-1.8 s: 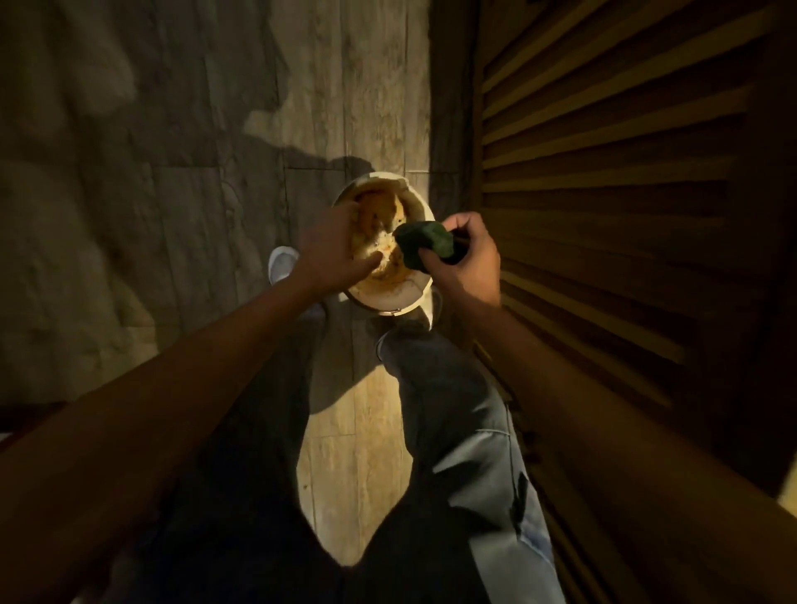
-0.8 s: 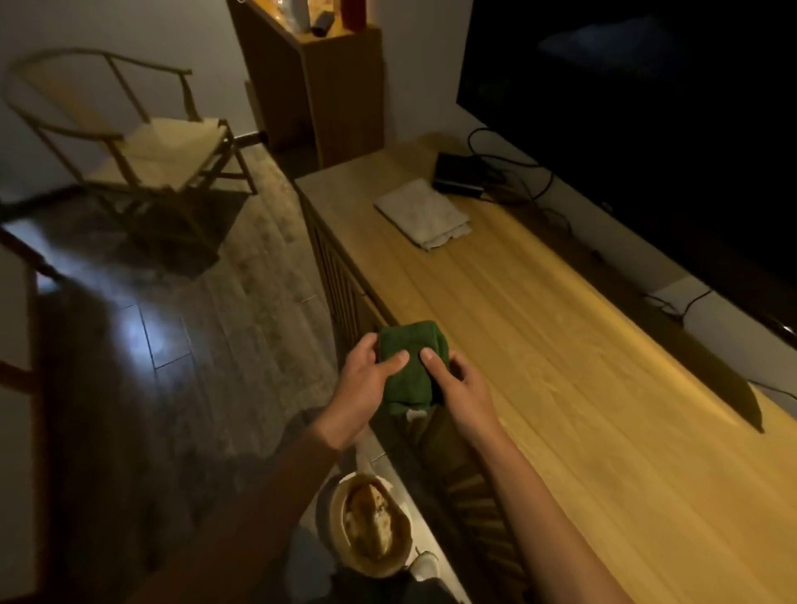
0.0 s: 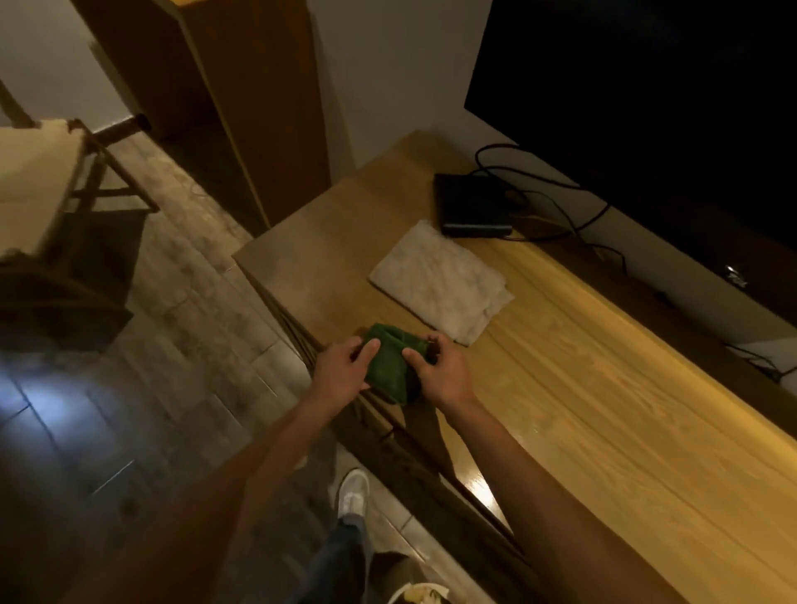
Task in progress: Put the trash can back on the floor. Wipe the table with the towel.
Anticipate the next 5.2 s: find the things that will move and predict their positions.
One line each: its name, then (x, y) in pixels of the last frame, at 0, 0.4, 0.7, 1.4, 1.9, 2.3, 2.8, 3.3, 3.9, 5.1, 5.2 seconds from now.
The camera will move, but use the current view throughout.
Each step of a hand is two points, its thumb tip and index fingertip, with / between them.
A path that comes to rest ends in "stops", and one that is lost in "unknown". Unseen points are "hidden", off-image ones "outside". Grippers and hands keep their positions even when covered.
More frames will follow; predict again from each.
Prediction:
green rag: (394, 362) (389, 343) (385, 352) (381, 344) stops
beige folded towel: (440, 281) (440, 281) (440, 281) (479, 286) (550, 420) (522, 461) (541, 423) (615, 321) (620, 368) (609, 547) (617, 537)
left hand: (374, 340)/(377, 352) (384, 330)/(390, 311) (388, 338)/(396, 314) (461, 270)/(450, 271) (518, 397)/(507, 388) (507, 441)/(513, 420) (544, 404)/(551, 372) (612, 308)/(611, 292) (623, 360)/(632, 332) (614, 525)/(624, 482) (622, 515)/(630, 474)
right hand: (404, 347)/(415, 338) (390, 343)/(403, 318) (385, 347)/(403, 320) (534, 336)/(530, 313) (590, 519)/(592, 475) (546, 480)/(555, 457) (549, 412)/(566, 386) (629, 313)/(632, 303) (629, 364)/(643, 342) (622, 538)/(638, 503) (629, 527)/(646, 493)

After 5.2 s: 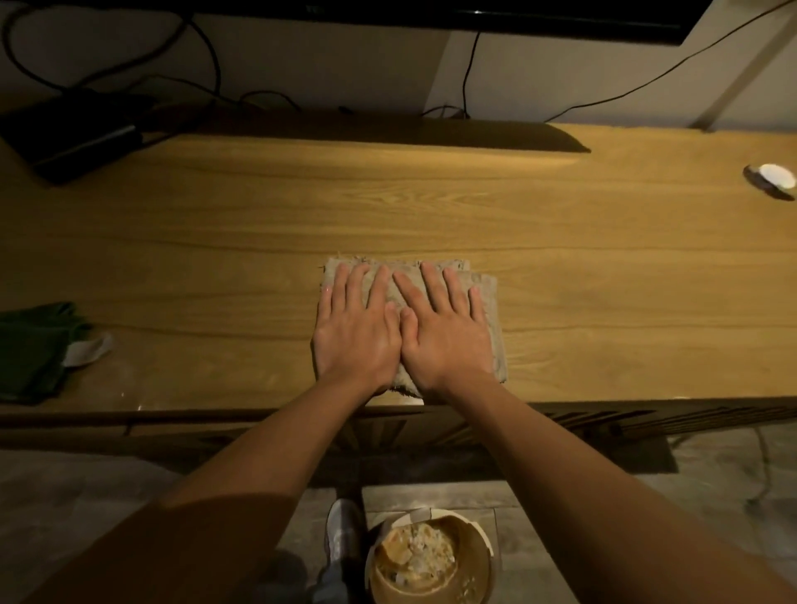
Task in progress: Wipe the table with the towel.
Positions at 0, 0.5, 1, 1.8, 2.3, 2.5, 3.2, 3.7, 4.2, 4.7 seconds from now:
beige folded towel: (411, 326) (414, 238) (418, 153) (480, 235) (547, 349) (544, 340) (531, 213) (519, 153) (540, 184) (614, 309)
left hand: (390, 301)/(380, 263) (398, 213)/(386, 185) (403, 157)/(393, 149) (473, 221)/(454, 186) (537, 328)/(516, 286) (531, 315)/(511, 274) (522, 186)/(505, 161) (505, 149)/(490, 160) (539, 164)/(514, 139) (615, 295)/(582, 253)
right hand: (407, 306)/(405, 268) (412, 217)/(408, 189) (418, 140)/(417, 155) (485, 224)/(494, 194) (551, 335)/(545, 297) (547, 322)/(541, 285) (535, 192)/(528, 167) (527, 136)/(529, 164) (549, 167)/(540, 146) (626, 300)/(615, 265)

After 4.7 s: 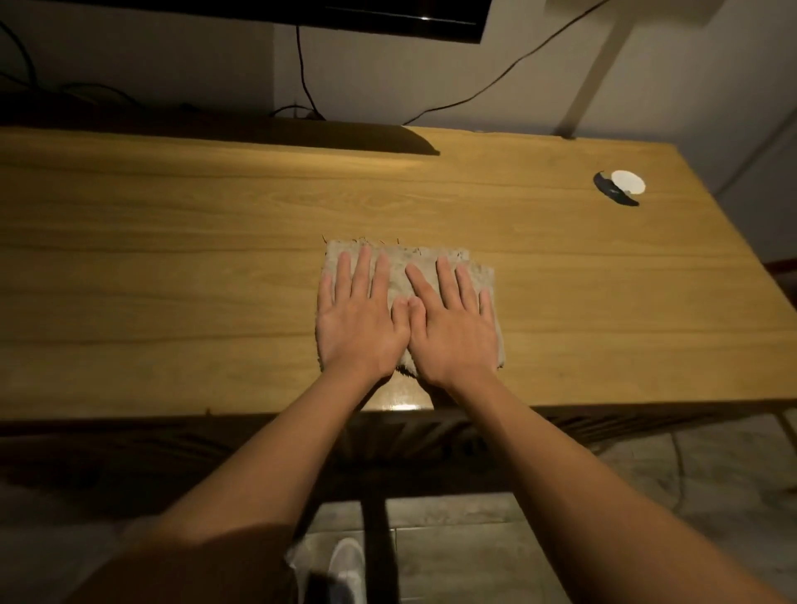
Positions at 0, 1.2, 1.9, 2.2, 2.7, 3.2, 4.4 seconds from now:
beige folded towel: (408, 308) (443, 181) (465, 187) (512, 264) (568, 357) (548, 279) (573, 210)
left hand: (400, 292)/(378, 249) (433, 155)/(417, 146) (459, 164)/(443, 142) (509, 249)/(494, 217) (564, 338)/(545, 297) (541, 254)/(530, 225) (573, 196)/(556, 170)
right hand: (416, 298)/(415, 262) (451, 160)/(447, 140) (474, 171)/(471, 152) (525, 254)/(517, 226) (581, 342)/(573, 304) (564, 262)/(558, 231) (590, 198)/(582, 177)

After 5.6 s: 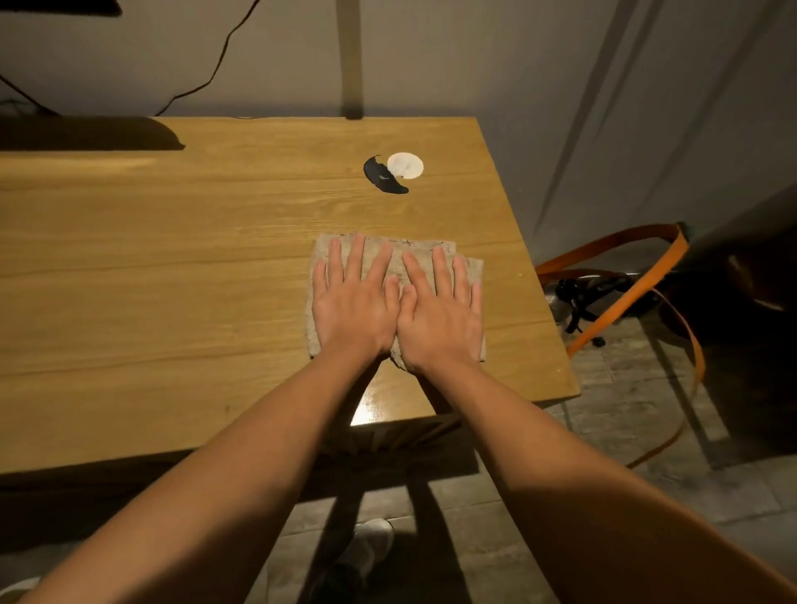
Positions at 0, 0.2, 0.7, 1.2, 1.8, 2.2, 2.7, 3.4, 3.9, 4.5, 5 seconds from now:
beige folded towel: (396, 300) (406, 253) (428, 173) (434, 149) (437, 165) (459, 245) (480, 345) (490, 390) (527, 420) outside hidden
left hand: (393, 275)/(382, 239) (404, 228)/(397, 200) (426, 147)/(418, 126) (430, 124)/(422, 109) (437, 155)/(425, 132) (460, 235)/(443, 208) (493, 371)/(462, 324) (456, 436)/(470, 381) (497, 444)/(496, 392) outside unknown
right hand: (411, 284)/(414, 248) (422, 237)/(426, 208) (442, 156)/(443, 136) (448, 132)/(444, 113) (452, 156)/(450, 133) (474, 235)/(472, 204) (493, 347)/(490, 304) (508, 485)/(505, 354) (558, 461)/(524, 380) outside unknown

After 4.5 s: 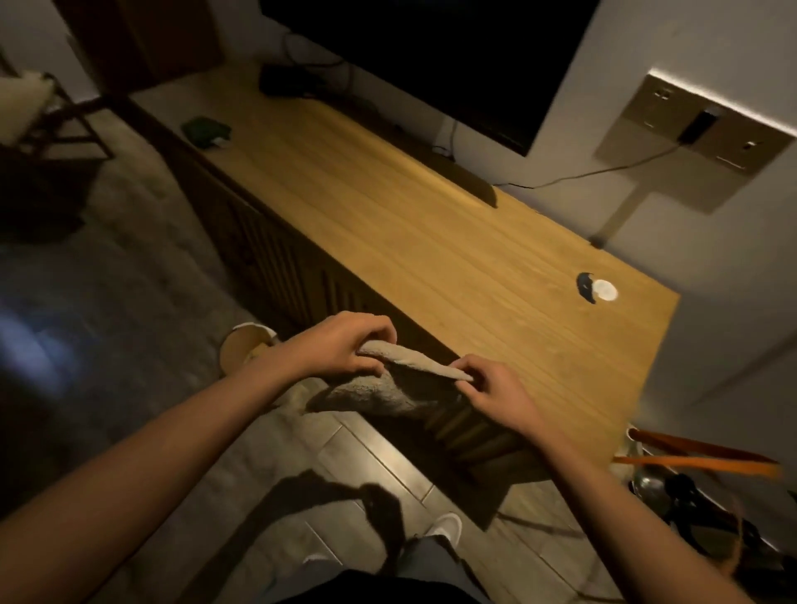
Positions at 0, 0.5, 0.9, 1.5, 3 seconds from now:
beige folded towel: (392, 380) (252, 339) (209, 234) (216, 113) (260, 111)
left hand: (386, 370)/(396, 346) (205, 321)/(214, 317) (158, 214)/(175, 228) (185, 100)/(193, 99) (208, 117)/(228, 109)
right hand: (456, 384)/(443, 373) (320, 319)/(310, 314) (254, 225)/(257, 229) (247, 106)/(247, 108) (255, 143)/(263, 133)

